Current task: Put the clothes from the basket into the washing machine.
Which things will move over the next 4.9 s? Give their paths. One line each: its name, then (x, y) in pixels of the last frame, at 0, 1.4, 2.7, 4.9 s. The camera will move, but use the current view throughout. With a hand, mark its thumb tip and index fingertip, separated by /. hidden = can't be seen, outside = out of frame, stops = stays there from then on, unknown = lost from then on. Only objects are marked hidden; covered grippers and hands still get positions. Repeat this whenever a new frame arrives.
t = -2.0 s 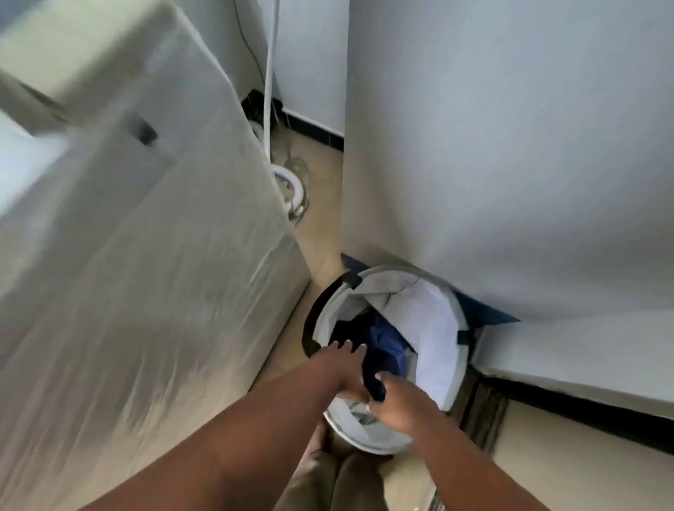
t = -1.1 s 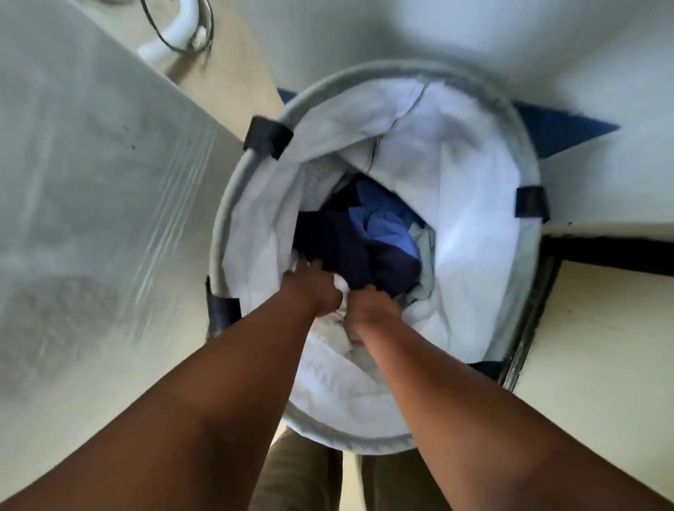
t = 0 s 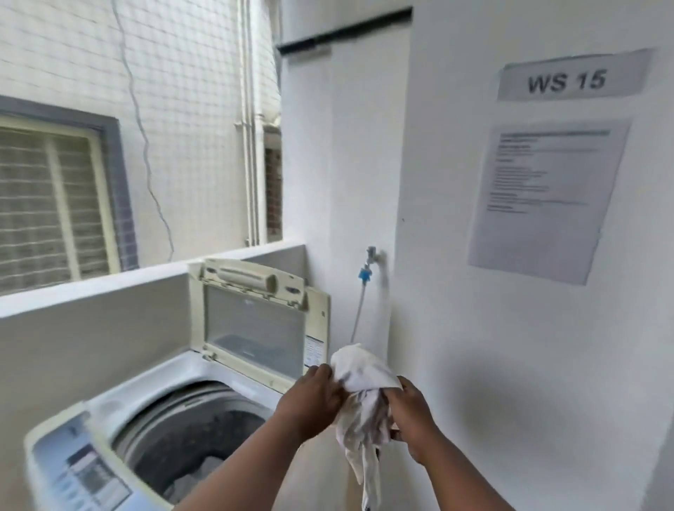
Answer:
white garment: (361, 406) (188, 479) stops
bundle of navy and blue clothes: (0, 0) (0, 0) (0, 0) (126, 343)
left hand: (344, 383)/(333, 380) (188, 439)/(186, 407) outside unknown
right hand: (378, 381)/(375, 388) (197, 429)/(206, 415) outside (182, 375)/(218, 343)

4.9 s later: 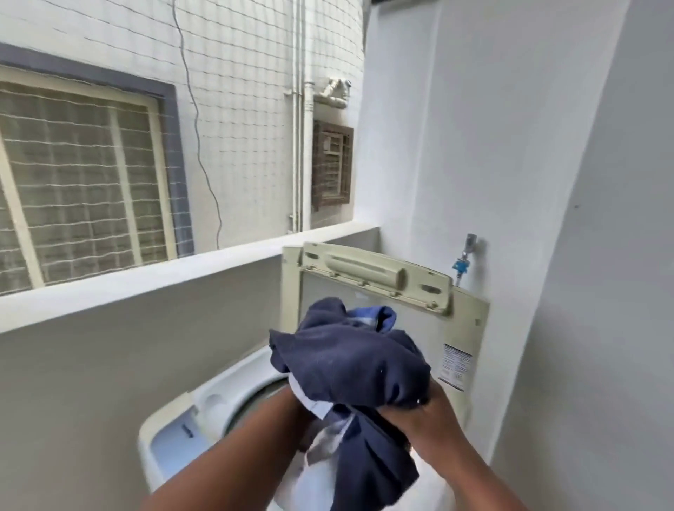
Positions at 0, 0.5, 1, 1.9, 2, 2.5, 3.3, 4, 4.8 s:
bundle of navy and blue clothes: (353, 385) (294, 349) (299, 451) (347, 480) stops
right hand: (365, 408)/(381, 360) (313, 352)/(320, 331) (323, 464)/(331, 448) (357, 462)/(385, 409) (387, 464)/(417, 408) outside outside outside outside

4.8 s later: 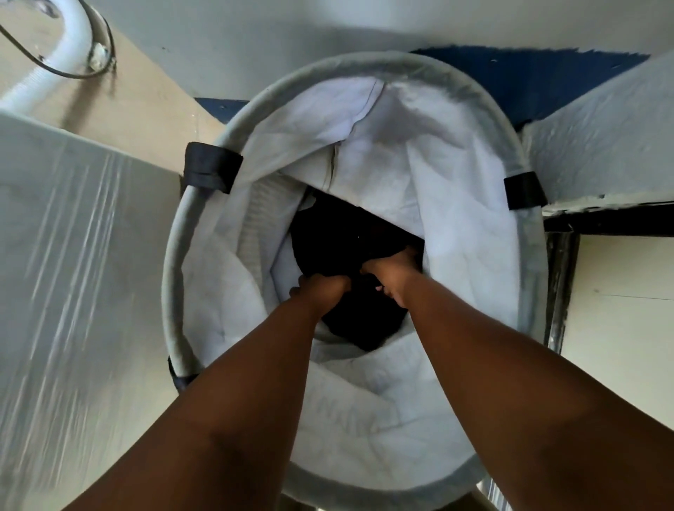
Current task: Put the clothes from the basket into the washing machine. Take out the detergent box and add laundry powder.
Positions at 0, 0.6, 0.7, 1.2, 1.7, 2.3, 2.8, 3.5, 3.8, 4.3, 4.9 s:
dark brown-black garment: (353, 263) (333, 337) hidden hidden hidden hidden hidden hidden hidden hidden hidden
left hand: (351, 280)/(326, 278) (272, 425)/(224, 268) outside/(155, 289) unknown
right hand: (362, 268)/(385, 258) (366, 418)/(415, 292) outside/(460, 463) unknown

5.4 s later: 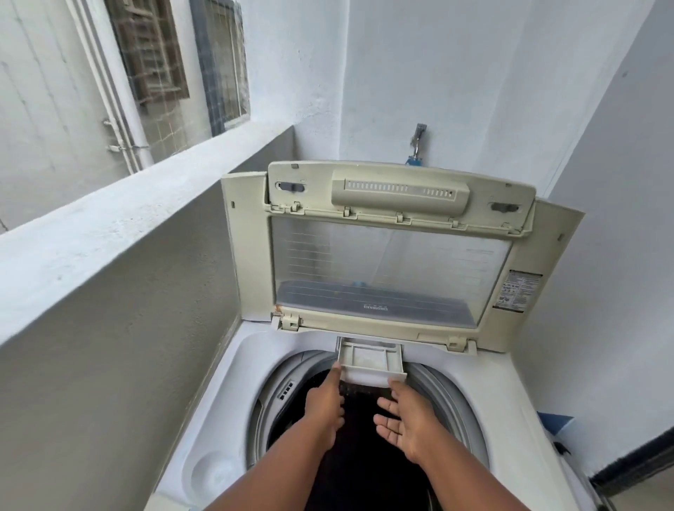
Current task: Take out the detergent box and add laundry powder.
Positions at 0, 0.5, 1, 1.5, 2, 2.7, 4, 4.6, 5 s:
left hand: (339, 364)/(341, 385) (284, 482)/(213, 418) unknown
right hand: (387, 381)/(383, 390) (307, 492)/(299, 416) unknown

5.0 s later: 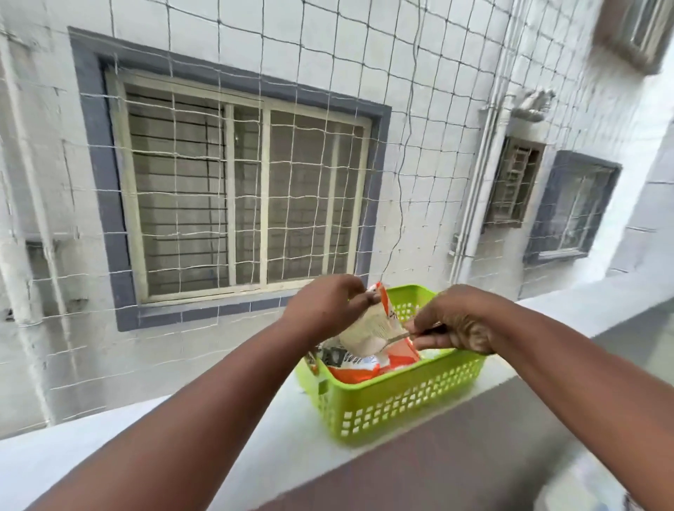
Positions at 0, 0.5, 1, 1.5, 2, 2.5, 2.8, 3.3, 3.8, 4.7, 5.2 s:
metal spoon: (395, 339) (423, 335) (542, 335) outside outside outside outside outside outside outside (648, 317)
orange and white detergent packet: (363, 342) (362, 347) (351, 333) stops
left hand: (380, 290)/(362, 299) (409, 280)/(381, 300) (613, 302)/(498, 250) outside/(654, 348) outside outside outside outside outside (664, 386)/(659, 407) (603, 231)/(533, 236)
right hand: (410, 335)/(412, 332) (446, 331)/(446, 331) (578, 335)/(583, 334) outside outside outside outside outside outside outside outside

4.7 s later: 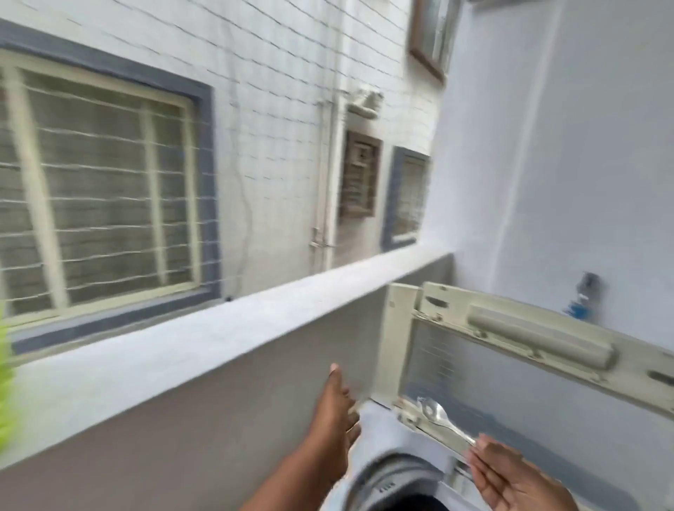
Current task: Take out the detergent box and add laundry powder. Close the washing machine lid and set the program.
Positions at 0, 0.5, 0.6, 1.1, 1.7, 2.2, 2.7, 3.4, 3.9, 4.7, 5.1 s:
white detergent drawer: hidden hidden hidden hidden hidden hidden (508, 502) (478, 487) (479, 483) stops
metal spoon: (450, 424) (96, 319) outside outside hidden hidden hidden hidden hidden hidden hidden
left hand: (337, 368)/(350, 387) outside outside outside outside (310, 366)/(255, 224) (516, 446)/(472, 390) (455, 477)/(454, 455) (459, 465)/(456, 452) (462, 461)/(454, 455) (460, 459)/(455, 452)
right hand: (470, 448)/(469, 443) (149, 335)/(148, 333) (58, 316)/(58, 316) outside outside (318, 335)/(332, 275) (537, 451)/(530, 409) outside/(514, 497) outside/(515, 497) (520, 509)/(512, 507) outside/(515, 508)

